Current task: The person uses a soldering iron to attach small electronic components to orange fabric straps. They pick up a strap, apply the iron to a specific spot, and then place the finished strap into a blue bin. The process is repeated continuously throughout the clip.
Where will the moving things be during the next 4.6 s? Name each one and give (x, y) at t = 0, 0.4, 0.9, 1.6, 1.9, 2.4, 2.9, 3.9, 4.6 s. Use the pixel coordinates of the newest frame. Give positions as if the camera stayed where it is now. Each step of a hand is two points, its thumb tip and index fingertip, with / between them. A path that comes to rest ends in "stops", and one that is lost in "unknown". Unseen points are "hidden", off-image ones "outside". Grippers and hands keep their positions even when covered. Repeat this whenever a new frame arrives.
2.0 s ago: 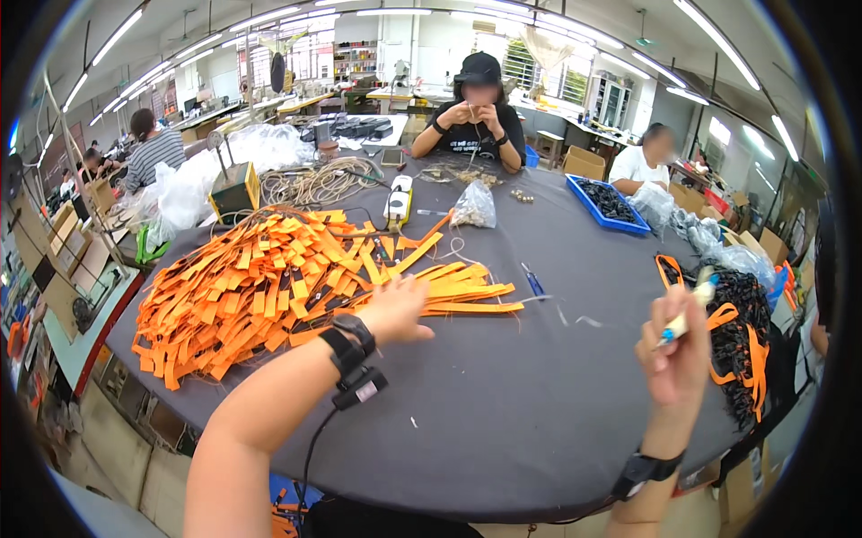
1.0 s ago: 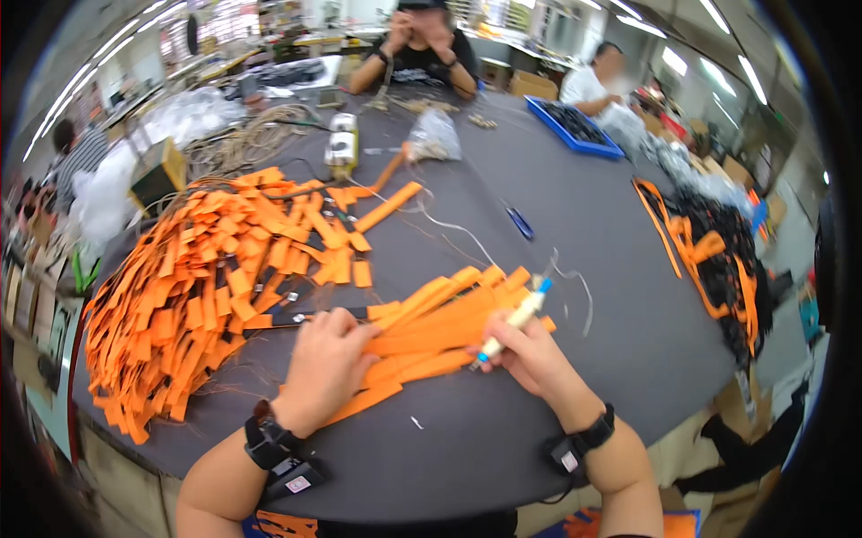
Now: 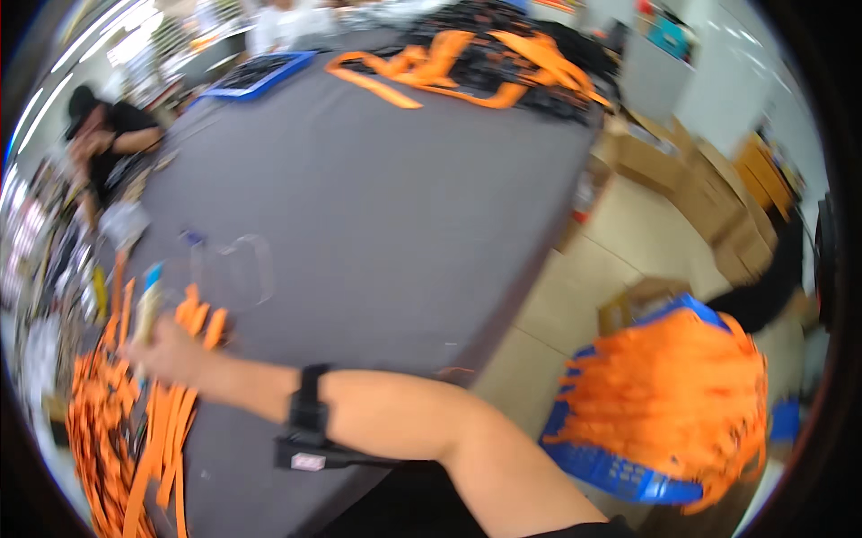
tape-wrapped blue soldering iron: (146, 316) (170, 332) (175, 350) (190, 386) (185, 384) (197, 412) (198, 410) (192, 405) (200, 407)
orange strap with black label: (143, 464) (244, 477) (193, 471) (191, 474) (193, 475) stops
right hand: (125, 344)/(134, 350) (152, 336)/(163, 348) (160, 350)/(173, 365) (179, 392)/(191, 401) (176, 386)/(185, 397) (191, 433)/(196, 428) (194, 434)/(198, 425) (187, 426)/(195, 420) (195, 430)/(201, 427)

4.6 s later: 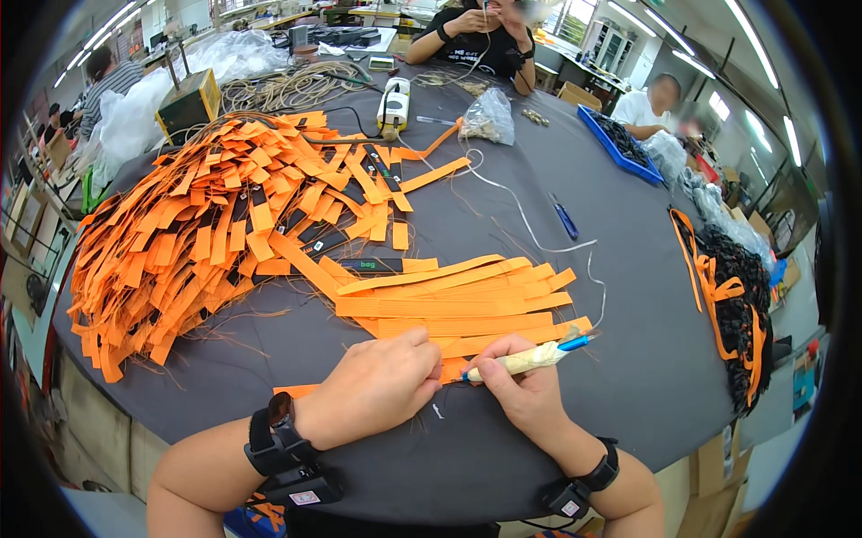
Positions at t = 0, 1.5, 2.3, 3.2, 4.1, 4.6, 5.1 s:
tape-wrapped blue soldering iron: (524, 360) (537, 345) (569, 339) (562, 347) (525, 365) stops
orange strap with black label: (384, 383) (394, 384) (392, 396) (396, 399) (401, 402) stops
left hand: (433, 386)/(426, 375) (412, 368)/(410, 340) (438, 426)/(442, 392) (450, 386)/(440, 385) (449, 374)/(441, 378) stops
right hand: (479, 364)/(479, 365) (510, 337)/(500, 345) (548, 328)/(535, 343) (531, 343)/(519, 356) (481, 368)/(479, 370) stops

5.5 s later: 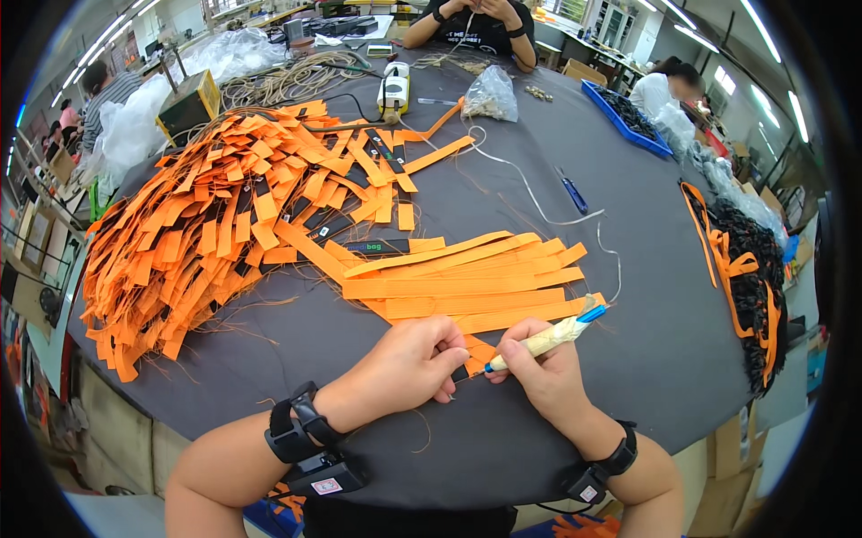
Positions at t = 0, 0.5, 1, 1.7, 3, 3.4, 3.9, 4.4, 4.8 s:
tape-wrapped blue soldering iron: (544, 340) (541, 343) (586, 302) (714, 283) (714, 303) (642, 293) (619, 296) (596, 312) (567, 325)
bunch of orange straps: (465, 284) (465, 284) (465, 284) (465, 284) (410, 246) (405, 246) (399, 251) (399, 267) (399, 267)
orange strap with black label: (408, 387) (409, 387) (397, 384) (384, 373) (671, 310) stops
left hand: (464, 354)/(457, 359) (465, 354)/(458, 359) (310, 233)/(305, 198) (276, 371)/(268, 356) (405, 290)/(417, 247) (385, 281)/(373, 270) (359, 251)/(357, 244) (457, 382)/(476, 346) (395, 379)/(396, 354)
right hand: (503, 344)/(501, 350) (500, 347)/(498, 352) (571, 293)/(558, 308) (720, 259)/(705, 276) (712, 304)/(691, 332) (636, 282)/(626, 313) (608, 290)/(602, 317) (579, 300)/(573, 324) (539, 318)/(527, 329)

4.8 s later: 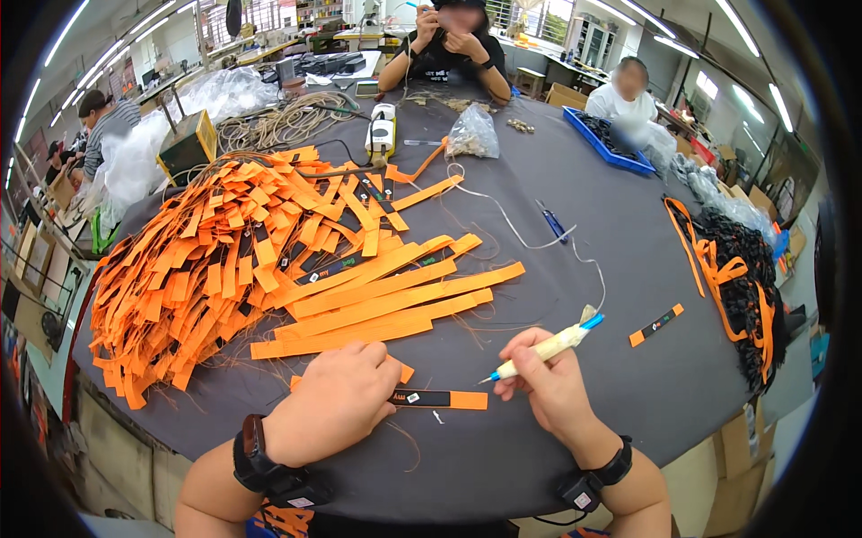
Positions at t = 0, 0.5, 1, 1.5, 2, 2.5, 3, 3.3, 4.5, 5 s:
tape-wrapped blue soldering iron: (545, 350) (556, 354) (576, 365) (587, 334) (524, 359) (520, 366) stops
orange strap with black label: (391, 395) (431, 401) (473, 390) (498, 392) stops
left hand: (389, 406)/(388, 384) (443, 411)/(438, 398) (443, 401)/(441, 386) (429, 408)/(417, 403) (438, 408)/(442, 393) (438, 406)/(432, 398) (444, 406)/(439, 396) (439, 406)/(437, 397) (441, 400)/(435, 392) (426, 386)/(420, 379)
right hand: (518, 345)/(509, 356) (542, 347)/(518, 349) (526, 343)/(532, 319) (555, 326)/(536, 317) (489, 360)/(490, 369) (477, 374)/(480, 382) stops

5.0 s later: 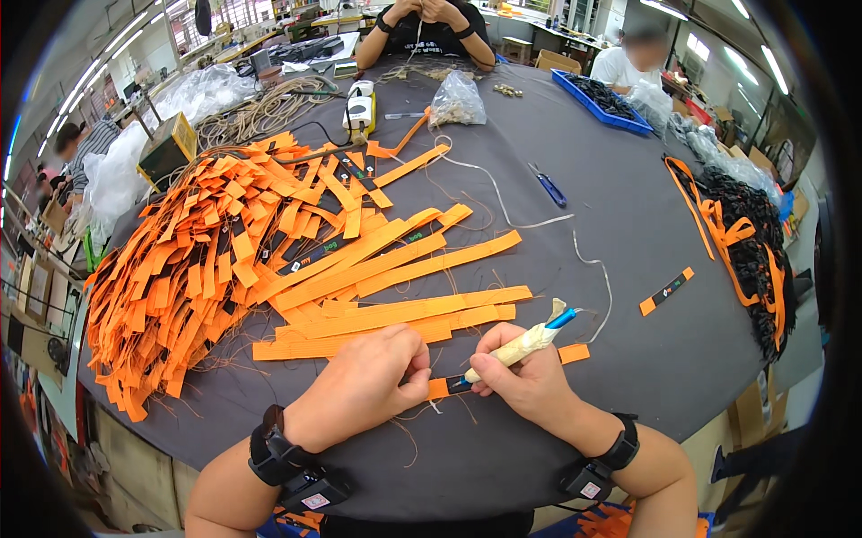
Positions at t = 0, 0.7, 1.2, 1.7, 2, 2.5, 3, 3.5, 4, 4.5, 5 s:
tape-wrapped blue soldering iron: (519, 347) (520, 348) (521, 348) (520, 348) (531, 336) (521, 344) (519, 347) (541, 322) (620, 301) (628, 285) (609, 295)
orange strap with black label: (504, 374) (502, 373) (502, 374) (501, 374) (498, 376) (501, 374) (502, 374) (497, 376) (510, 373) (499, 373) (462, 373)
left hand: (420, 374)/(413, 367) (428, 371)/(421, 365) (429, 372)/(422, 365) (427, 369)/(420, 362) (385, 335)/(379, 325) (430, 382)/(427, 376) (431, 380)/(426, 376) (392, 342)/(389, 331) (486, 406)/(499, 359) (435, 475)/(449, 418) (402, 395)/(407, 374)
right hand: (472, 358)/(478, 364) (473, 360)/(478, 363) (474, 360)/(479, 364) (475, 359)/(479, 361) (485, 343)/(488, 351) (475, 352)/(479, 354) (472, 357)/(476, 357) (518, 314)/(508, 329) (611, 281)/(582, 294) (617, 263)/(595, 279) (590, 275)/(569, 293)

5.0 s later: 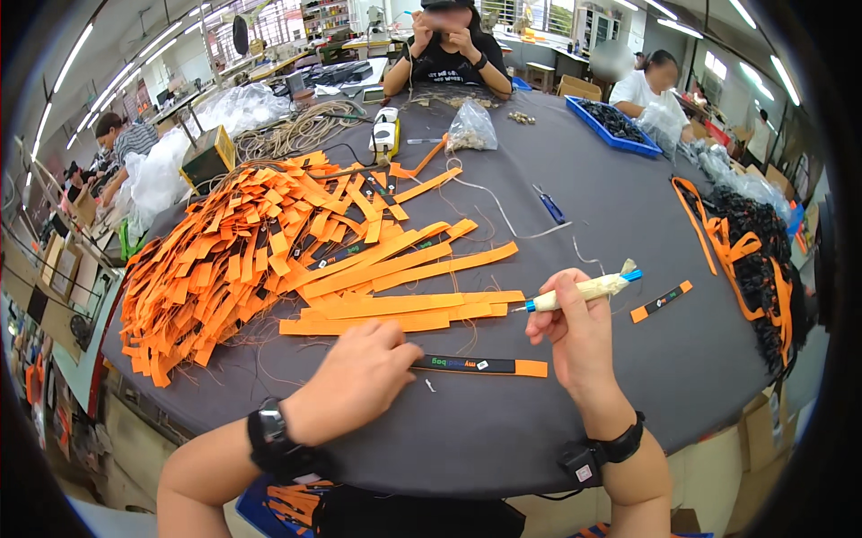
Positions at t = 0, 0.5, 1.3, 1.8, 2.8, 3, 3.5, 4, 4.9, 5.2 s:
tape-wrapped blue soldering iron: (582, 292) (544, 316) (505, 348) (498, 353) (497, 354) (497, 354) (547, 317) (623, 296) stops
orange strap with black label: (455, 363) (479, 395) (502, 393) (504, 390) (506, 389) (505, 388) (477, 391) (593, 370) (608, 368) (608, 368)
orange strap with black label: hidden hidden hidden hidden hidden hidden hidden hidden (271, 280) (405, 356)
left hand: (401, 377)/(407, 358) (454, 410)/(451, 391) (435, 401)/(432, 394) (437, 397)/(431, 391) (433, 399)/(429, 394) (433, 398)/(429, 393) (406, 407)/(416, 369) (545, 388)/(549, 366) (241, 314)/(246, 302) (373, 385)/(382, 369)
right hand: (563, 274)/(546, 290) (521, 302)/(509, 317) (464, 356)/(467, 368) (460, 360)/(468, 374) (457, 364)/(466, 378) (458, 363)/(465, 377) (522, 311)/(515, 327) (615, 275)/(599, 300) stops

